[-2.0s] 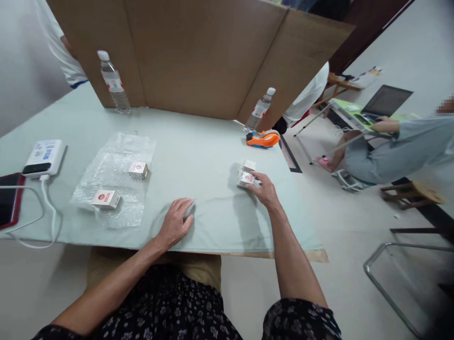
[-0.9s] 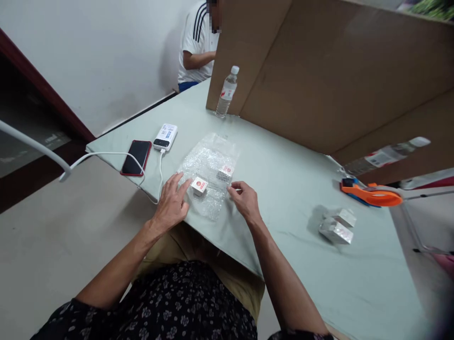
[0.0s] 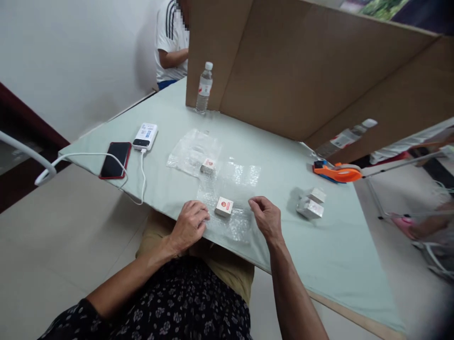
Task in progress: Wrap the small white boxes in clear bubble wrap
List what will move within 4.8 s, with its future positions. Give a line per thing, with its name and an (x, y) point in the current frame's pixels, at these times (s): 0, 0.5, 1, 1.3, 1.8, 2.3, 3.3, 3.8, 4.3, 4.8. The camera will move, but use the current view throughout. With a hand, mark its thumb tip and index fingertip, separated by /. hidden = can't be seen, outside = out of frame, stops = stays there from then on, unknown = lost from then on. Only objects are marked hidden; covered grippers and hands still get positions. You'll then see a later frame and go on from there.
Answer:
small white box with red logo: (224, 207) (237, 210) (239, 200) (238, 201) (240, 202) (244, 203) (241, 205) (240, 204) (239, 206) (235, 207)
clear bubble wrap sheet: (229, 200) (238, 205) (237, 206) (237, 205) (244, 193) stops
left hand: (199, 219)/(209, 220) (207, 221)/(218, 219) (212, 226)/(220, 227) (217, 227)/(223, 225) (232, 197)/(233, 197) (236, 197)/(237, 197) (231, 209)/(231, 210) (237, 199)/(236, 200) (235, 200)/(234, 202) (232, 198)/(229, 198)
right hand: (251, 200)/(249, 203) (262, 211)/(263, 206) (241, 208)/(242, 194) (240, 208)/(238, 194) (252, 211)/(253, 203) (252, 204)/(254, 209) (248, 212)/(248, 198) (245, 202)/(245, 205) (246, 202)/(248, 205) (238, 212)/(234, 207)

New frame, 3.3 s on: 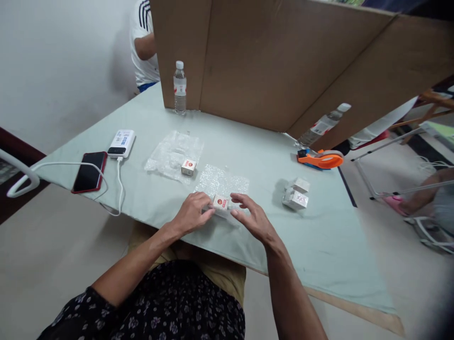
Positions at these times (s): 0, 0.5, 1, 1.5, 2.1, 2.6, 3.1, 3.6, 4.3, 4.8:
clear bubble wrap sheet: (222, 192) (224, 191) (223, 192) (223, 192) (222, 191) (228, 191) (232, 196) (231, 198) (226, 194) (226, 196)
left hand: (211, 209)/(211, 211) (218, 198)/(217, 200) (216, 199)/(215, 202) (213, 198)/(210, 198) (200, 198)/(192, 193) (212, 197)/(209, 195) (217, 205)/(218, 203) (220, 204)/(220, 192) (223, 205)/(221, 205) (221, 206)/(222, 191)
right hand: (228, 211)/(228, 196) (226, 200)/(227, 203) (227, 200)/(230, 203) (219, 212)/(215, 207) (215, 211)/(215, 206) (215, 211)/(214, 206) (232, 215)/(232, 206) (234, 209)/(246, 200) (228, 205)/(225, 192) (237, 202)/(234, 185)

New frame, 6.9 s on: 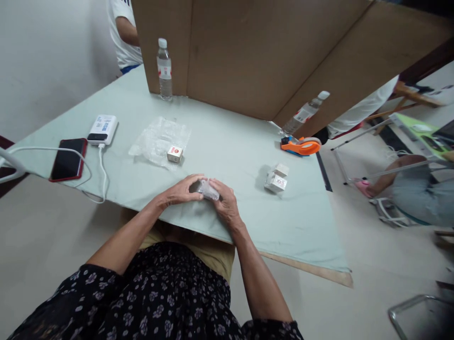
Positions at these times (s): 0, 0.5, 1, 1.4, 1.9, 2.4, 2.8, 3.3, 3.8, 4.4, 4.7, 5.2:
small white box with red logo: (208, 191) (206, 191) (206, 193) (206, 192) (205, 193) (204, 192) (205, 192) (205, 192) (207, 191) (208, 192) (208, 193) (251, 167)
clear bubble wrap sheet: (208, 190) (206, 190) (206, 191) (206, 191) (205, 191) (204, 190) (205, 190) (205, 191) (207, 191) (208, 192) (207, 193) (251, 167)
left hand: (203, 197)/(208, 180) (209, 193)/(211, 179) (208, 192)/(209, 179) (208, 191)/(208, 176) (209, 188)/(208, 179) (205, 189)/(205, 175) (205, 188)/(206, 175) (205, 187)/(205, 175) (204, 197)/(207, 179) (203, 197)/(207, 186) (202, 196)/(205, 185) (244, 170)/(247, 162)
right hand: (210, 194)/(207, 183) (214, 185)/(213, 192) (208, 191)/(210, 190) (212, 181)/(211, 183) (210, 182)/(209, 186) (212, 183)/(210, 186) (211, 186)/(208, 187) (202, 199)/(205, 187) (205, 197)/(208, 184) (204, 198)/(206, 184) (214, 198)/(219, 181) (250, 224)/(250, 217)

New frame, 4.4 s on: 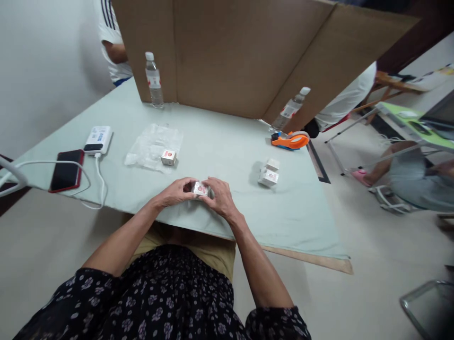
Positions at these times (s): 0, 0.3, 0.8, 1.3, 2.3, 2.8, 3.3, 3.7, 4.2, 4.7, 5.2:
small white box with red logo: (201, 190) (201, 190) (240, 164) (255, 161) stops
small white box with red logo: (169, 158) (169, 158) (169, 158) (169, 158) (185, 156) (183, 183) (183, 185) (183, 182) (182, 183) (183, 190) (179, 190)
clear bubble wrap sheet: (201, 190) (201, 190) (240, 164) (255, 161) stops
clear bubble wrap sheet: (154, 147) (154, 147) (154, 147) (154, 147) (164, 153) (177, 183) (175, 184) (178, 172) (180, 169) (182, 175) (181, 174)
left hand: (197, 195)/(201, 184) (196, 194)/(199, 183) (235, 166)/(238, 159) (253, 162)/(255, 149) (167, 175)/(174, 178) (177, 209)/(183, 208) (171, 205)/(177, 205) (177, 184)/(179, 185) (181, 179)/(179, 182) (181, 185)/(180, 187) (176, 186)/(178, 181)
right hand: (199, 196)/(200, 182) (208, 195)/(211, 178) (245, 217)/(245, 211) (246, 221)/(244, 215) (185, 161)/(188, 152) (186, 189)/(185, 177) (185, 191)/(183, 178) (191, 176)/(184, 177) (186, 184)/(187, 180) (188, 187)/(189, 188) (183, 196)/(177, 194)

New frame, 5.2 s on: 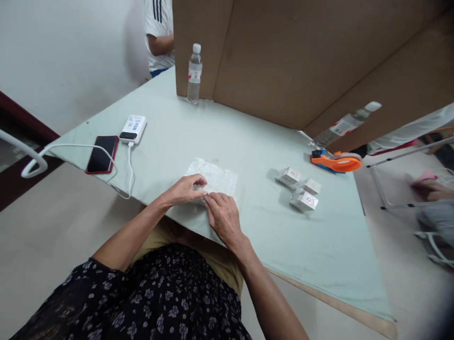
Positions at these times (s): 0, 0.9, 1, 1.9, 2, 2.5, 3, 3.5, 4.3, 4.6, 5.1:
clear bubble wrap sheet: (213, 182) (210, 181) (212, 179) (220, 189) (219, 188) (215, 185) (209, 180) (210, 182) (211, 184) (211, 184) (214, 188)
left hand: (203, 192)/(205, 187) (189, 186)/(186, 189) (191, 185)/(188, 188) (207, 199)/(210, 199) (207, 201)/(210, 200) (208, 200)/(211, 201) (209, 202)/(214, 192) (208, 200)/(210, 196) (208, 200)/(216, 195) stops
right hand: (209, 204)/(202, 200) (202, 200)/(201, 197) (201, 201)/(201, 198) (222, 204)/(234, 194) (222, 202)/(233, 191) (217, 195)/(224, 181) (213, 201)/(211, 181) (223, 190)/(220, 175) (218, 179)/(221, 170) (215, 175)/(221, 172) (214, 173)/(216, 175)

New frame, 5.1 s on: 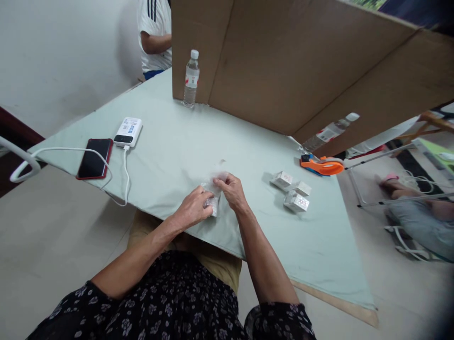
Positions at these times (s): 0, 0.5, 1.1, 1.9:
clear bubble wrap sheet: (214, 194) (209, 206) (210, 200) (211, 198)
left hand: (208, 206)/(214, 197) (203, 207)/(210, 189) (204, 207)/(209, 189) (212, 198)/(209, 180)
right hand: (214, 179)/(214, 180) (214, 212)/(207, 208) (215, 198)/(212, 194) (218, 191)/(214, 190)

